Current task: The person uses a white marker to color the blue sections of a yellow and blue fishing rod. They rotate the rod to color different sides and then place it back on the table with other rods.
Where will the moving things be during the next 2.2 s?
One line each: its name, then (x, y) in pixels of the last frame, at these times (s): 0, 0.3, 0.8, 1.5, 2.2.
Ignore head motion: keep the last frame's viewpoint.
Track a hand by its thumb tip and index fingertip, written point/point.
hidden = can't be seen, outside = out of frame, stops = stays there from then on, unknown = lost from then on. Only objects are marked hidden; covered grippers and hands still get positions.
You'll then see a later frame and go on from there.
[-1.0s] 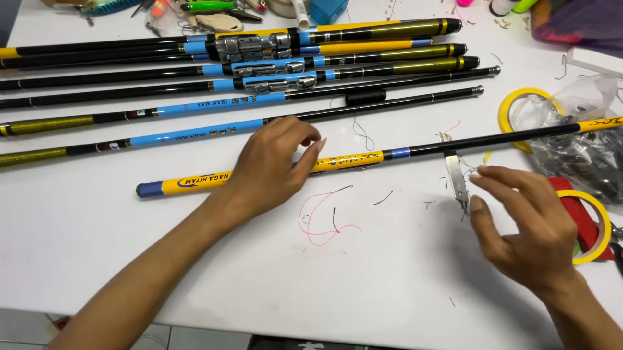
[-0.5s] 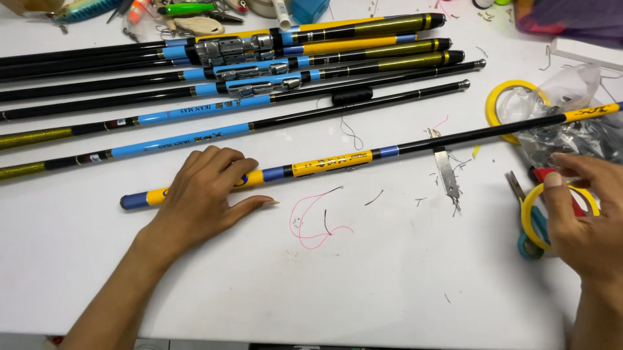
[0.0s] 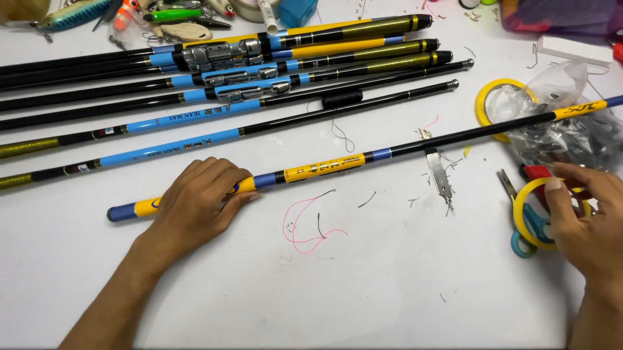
yellow, blue and black fishing rod: (380, 155) (393, 143) (396, 88) (381, 45) (439, 54)
thin black thread: (342, 134) (342, 134) (342, 134) (346, 149) (361, 174)
left hand: (258, 194)/(248, 181) (251, 196)/(249, 182) (254, 201)/(248, 199) (255, 195)/(235, 206) (299, 212)/(272, 221)
right hand: (556, 179)/(557, 166) (560, 176)/(561, 161) (386, 139)/(372, 125) (364, 163)/(358, 157) (382, 233)/(392, 236)

